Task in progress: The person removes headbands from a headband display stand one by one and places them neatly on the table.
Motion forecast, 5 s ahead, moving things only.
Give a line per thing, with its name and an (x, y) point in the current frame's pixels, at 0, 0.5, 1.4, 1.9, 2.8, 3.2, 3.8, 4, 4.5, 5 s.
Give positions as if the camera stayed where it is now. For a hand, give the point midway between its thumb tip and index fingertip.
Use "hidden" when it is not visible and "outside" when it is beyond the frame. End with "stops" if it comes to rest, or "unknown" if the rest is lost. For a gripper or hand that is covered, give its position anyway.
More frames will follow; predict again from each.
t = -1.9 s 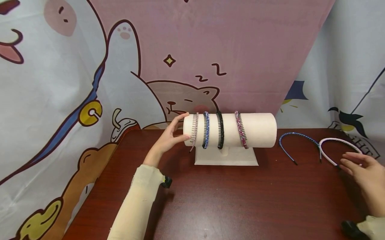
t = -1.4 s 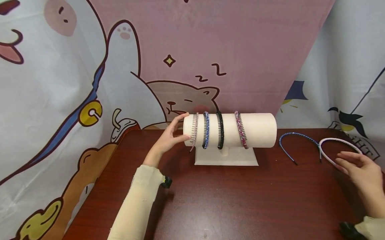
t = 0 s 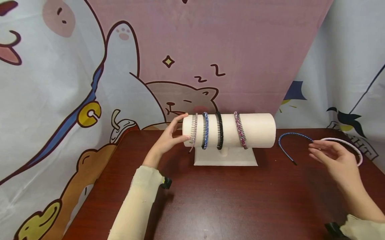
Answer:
purple multicolored beaded headband: (240, 129) (240, 129) (240, 129) (240, 129) (240, 128) (243, 127) (251, 123) (254, 123) (264, 119) (272, 116)
right hand: (318, 147) (300, 143) (266, 146) (251, 146) (250, 146) (255, 145) (266, 143) (268, 142) (278, 139) (286, 138)

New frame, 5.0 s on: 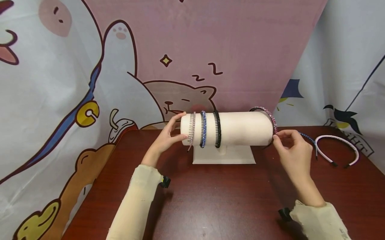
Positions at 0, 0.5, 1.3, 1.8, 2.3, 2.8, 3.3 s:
purple multicolored beaded headband: (269, 115) (274, 110) (290, 108) (299, 111) (305, 122) (311, 129) (316, 133)
right hand: (283, 135) (290, 131) (311, 131) (328, 133) (339, 139) (346, 145) (350, 151)

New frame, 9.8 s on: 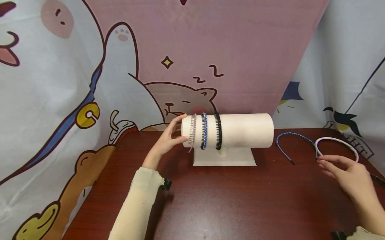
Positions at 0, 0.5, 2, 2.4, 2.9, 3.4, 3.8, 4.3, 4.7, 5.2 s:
right hand: (323, 161) (280, 157) (225, 155) (235, 135) (230, 115) (224, 117) (225, 119) (229, 117) (239, 111) (239, 108)

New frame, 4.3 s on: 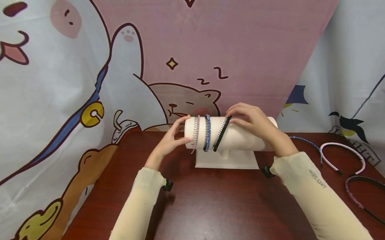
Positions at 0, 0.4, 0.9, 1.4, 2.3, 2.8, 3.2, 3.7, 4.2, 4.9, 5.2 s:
black toothed headband: (223, 133) (230, 131) (230, 132) (233, 110) (241, 123) (258, 132) (272, 140) (287, 150) (294, 155) (303, 162) (305, 165)
right hand: (233, 119) (243, 113) (244, 111) (247, 104) (258, 125) (277, 135) (292, 143) (307, 154) (315, 160) (322, 166) (328, 169)

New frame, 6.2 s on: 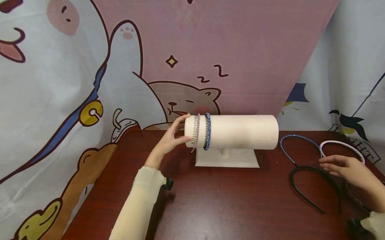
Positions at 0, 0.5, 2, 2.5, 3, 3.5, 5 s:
left hand: (195, 126) (194, 127) (194, 126) (194, 126) (193, 126) (193, 131) (191, 140)
right hand: (326, 163) (321, 157) (280, 123) (273, 123) stops

